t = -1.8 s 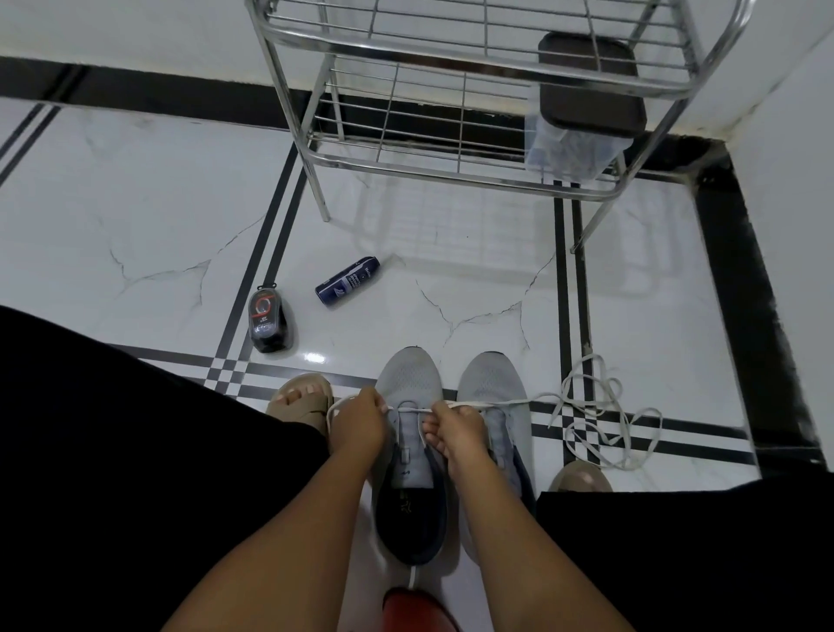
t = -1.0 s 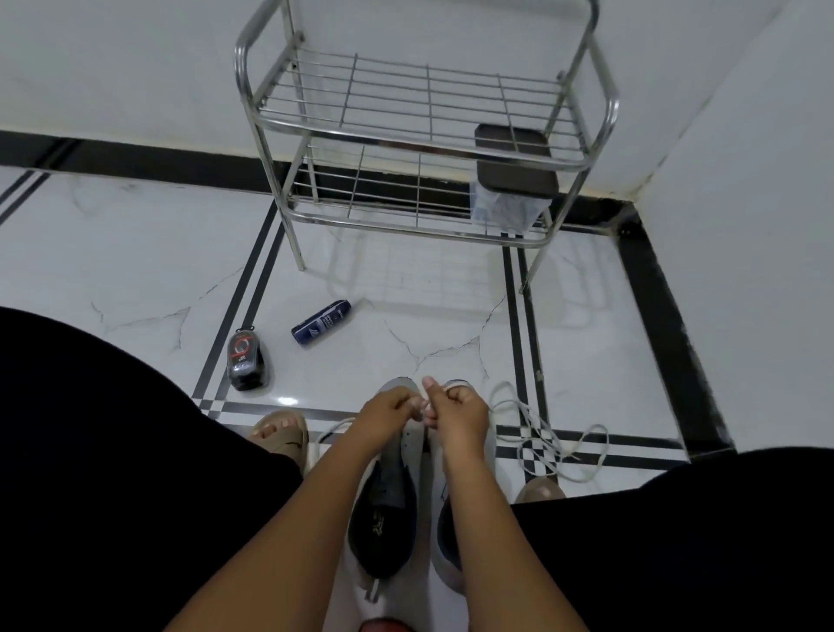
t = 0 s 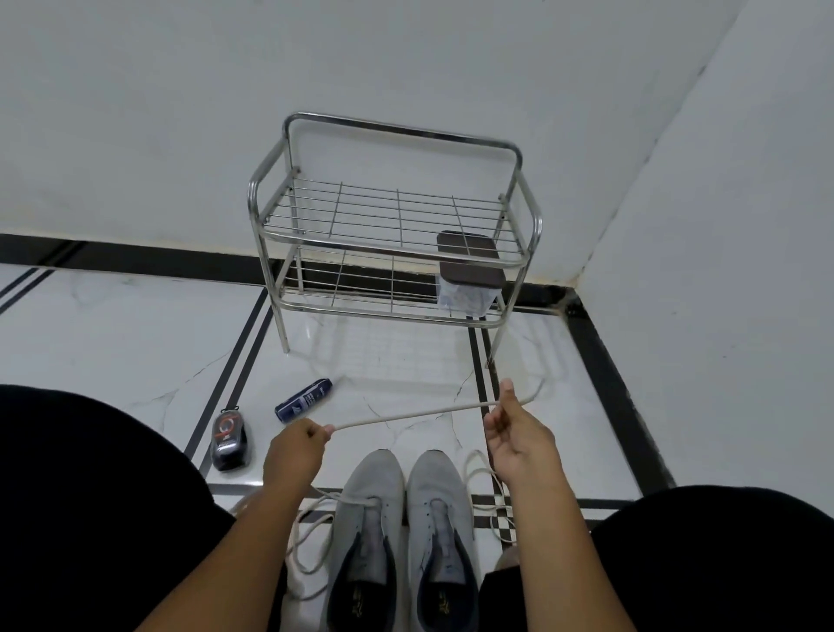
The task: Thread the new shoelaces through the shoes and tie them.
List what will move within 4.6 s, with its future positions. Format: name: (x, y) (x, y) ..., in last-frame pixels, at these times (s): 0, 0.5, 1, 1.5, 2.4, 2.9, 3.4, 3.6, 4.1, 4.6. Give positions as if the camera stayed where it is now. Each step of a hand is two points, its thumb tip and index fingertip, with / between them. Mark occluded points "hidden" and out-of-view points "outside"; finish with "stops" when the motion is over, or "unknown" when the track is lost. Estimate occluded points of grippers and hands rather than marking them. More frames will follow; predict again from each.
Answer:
white shoelace: (358, 424) (335, 425) (346, 498) (361, 509) (383, 512) (387, 519) (389, 520) (389, 526) (384, 524) (384, 520)
left hand: (326, 422)/(323, 442) (274, 436)/(253, 444) (395, 433)/(398, 441) (356, 491)/(361, 492) (371, 506)/(376, 514) (371, 508)/(381, 513) (376, 505)/(382, 514) (374, 514)/(378, 521) (368, 517)/(373, 520) (374, 509)/(377, 507)
right hand: (500, 382)/(495, 394) (475, 394)/(472, 394) (403, 428)/(408, 438) (372, 498)/(380, 532) (393, 524)/(386, 517) (393, 525)/(384, 525) (398, 534)/(385, 544) (394, 528)/(383, 528) (390, 531)/(378, 529) (393, 507)/(387, 510)

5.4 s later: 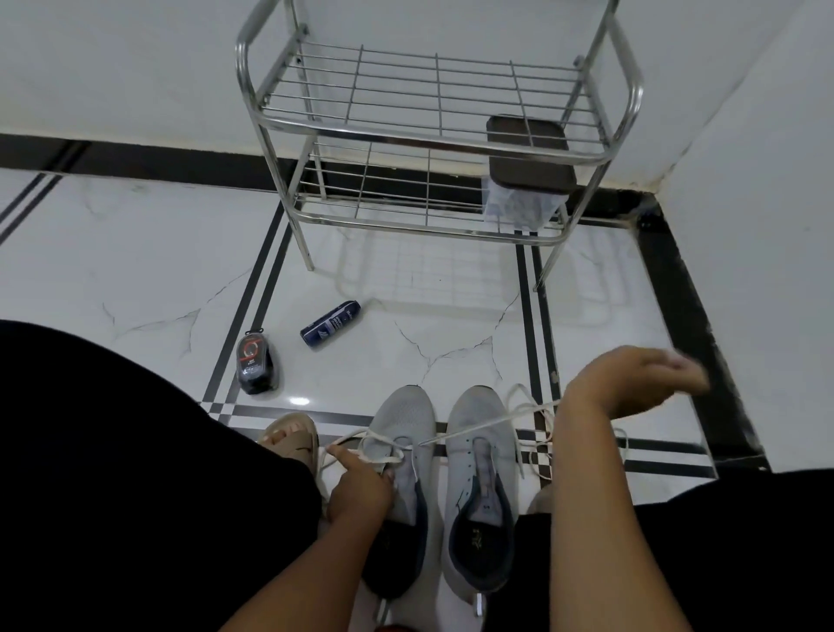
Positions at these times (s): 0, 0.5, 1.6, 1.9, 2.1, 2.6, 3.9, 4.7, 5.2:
white shoelace: (424, 443) (404, 447) (408, 443) (405, 445) (406, 440) (406, 446) (406, 370) (468, 225) (462, 218)
grey sneaker: (401, 495) (399, 494) (399, 491) (401, 488) (404, 487) (400, 491) (413, 447) stops
left hand: (388, 467)/(324, 442) (383, 470)/(336, 434) (400, 437)/(367, 464) (395, 447)/(380, 425) (388, 458)/(381, 427) (378, 439)/(382, 440) (423, 240)/(414, 260) outside outside
right hand: (665, 364)/(664, 361) (468, 432)/(462, 430) (435, 437)/(429, 416) (454, 433)/(451, 446) (455, 438)/(451, 440) (434, 439)/(434, 448) (496, 181)/(489, 186) outside outside

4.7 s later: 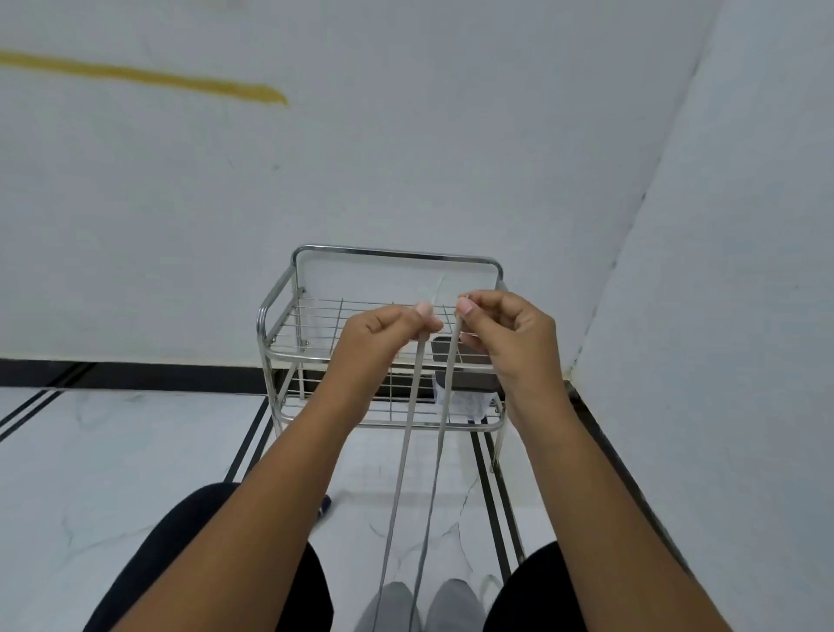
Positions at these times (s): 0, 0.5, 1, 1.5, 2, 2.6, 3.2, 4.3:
white shoelace: (410, 437) (406, 433) (402, 445) (409, 443) (408, 442) (408, 440) (411, 440) outside
left hand: (428, 309)/(441, 325) (432, 314)/(432, 307) (435, 317)/(436, 315) (440, 315)/(443, 314) (440, 316)/(441, 315) (441, 319)/(443, 319) (444, 320)/(447, 320) (358, 445)/(359, 461)
right hand: (464, 303)/(465, 297) (453, 302)/(453, 295) (451, 300)/(450, 297) (442, 299)/(441, 295) (443, 294)/(441, 292) (443, 294)/(439, 292) (443, 289)/(439, 291) (464, 453)/(451, 455)

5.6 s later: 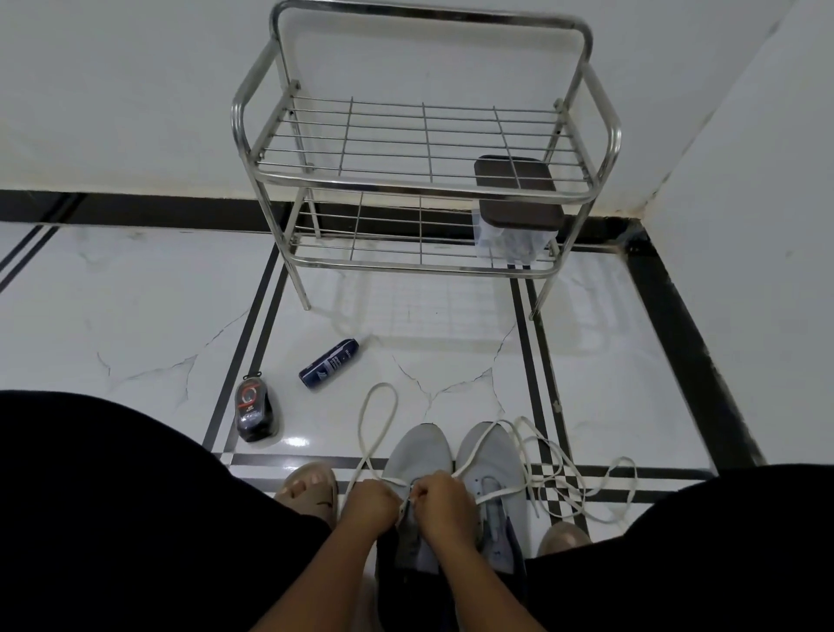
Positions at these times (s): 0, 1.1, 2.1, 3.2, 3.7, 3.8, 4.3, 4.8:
white shoelace: (401, 485) (418, 490) (404, 493) (403, 492) (405, 475) (406, 472) (410, 401) (408, 465)
grey sneaker: (412, 532) (415, 545) (415, 544) (414, 548) (414, 567) stops
left hand: (384, 500)/(390, 506) (389, 495)/(388, 500) (348, 493)/(337, 487) (392, 452)/(404, 457) (434, 395)/(437, 384) (435, 398)/(432, 384) (361, 398)/(375, 399) (350, 425)/(350, 409)
right hand: (423, 497)/(410, 502) (450, 524)/(451, 519) (446, 523)/(446, 520) (430, 519)/(442, 522) (452, 389)/(437, 404) (446, 399)/(439, 401) (551, 380)/(547, 388) (492, 390)/(494, 397)

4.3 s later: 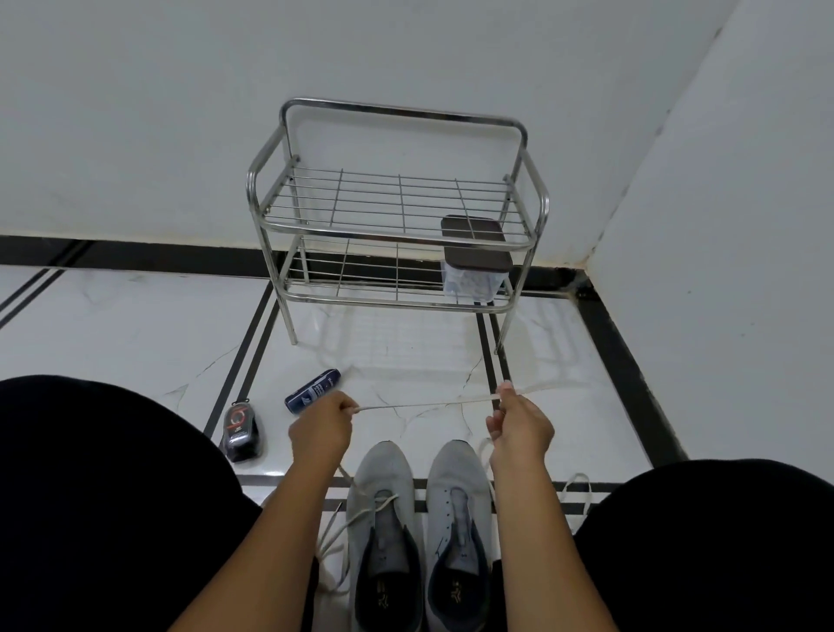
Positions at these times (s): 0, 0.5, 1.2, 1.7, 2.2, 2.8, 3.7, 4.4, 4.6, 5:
white shoelace: (384, 407) (382, 460) (376, 499) (392, 502) (393, 504) (396, 502) (394, 493) (394, 502) stops
left hand: (342, 406)/(354, 408) (332, 433)/(332, 421) (402, 444)/(400, 448) (377, 510)/(377, 521) (383, 514)/(385, 523) (388, 506)/(387, 519) (378, 522)/(358, 517) (374, 504)/(369, 502) (367, 507)/(365, 511) (372, 497)/(349, 496)
right hand: (499, 385)/(496, 392) (452, 394)/(454, 401) (434, 427)/(420, 446) (395, 520)/(395, 527) (406, 516)/(399, 518) (403, 518)/(395, 522) (475, 403)/(474, 402) (418, 500)/(417, 498) (414, 505)/(416, 509) (437, 471)/(441, 469)

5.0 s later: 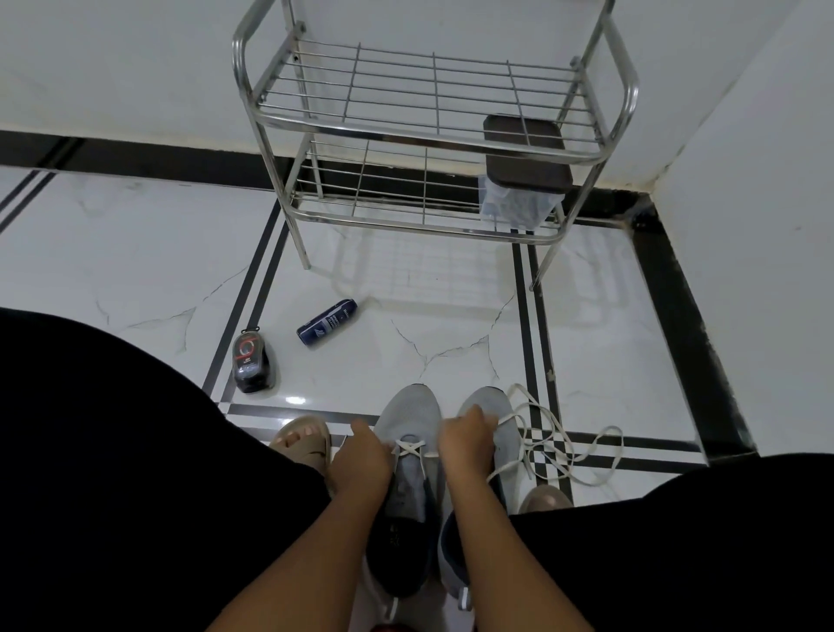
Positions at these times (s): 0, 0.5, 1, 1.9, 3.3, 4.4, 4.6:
white shoelace: (410, 448) (401, 452) (395, 457) (412, 458) (402, 452) (395, 448) (387, 454)
grey sneaker: (404, 493) (402, 495) (398, 497) (404, 497) (398, 492) (398, 515) (398, 515)
left hand: (388, 441)/(364, 437) (382, 465)/(380, 471) (384, 468)/(384, 474) (356, 442)/(377, 442) (352, 463)/(344, 461) (409, 369)/(419, 369) (371, 359)/(375, 364)
right hand: (459, 421)/(464, 417) (411, 465)/(403, 479) (418, 453)/(409, 459) (437, 483)/(433, 484) (432, 476)/(437, 475) (403, 392)/(395, 393) (415, 387)/(404, 402)

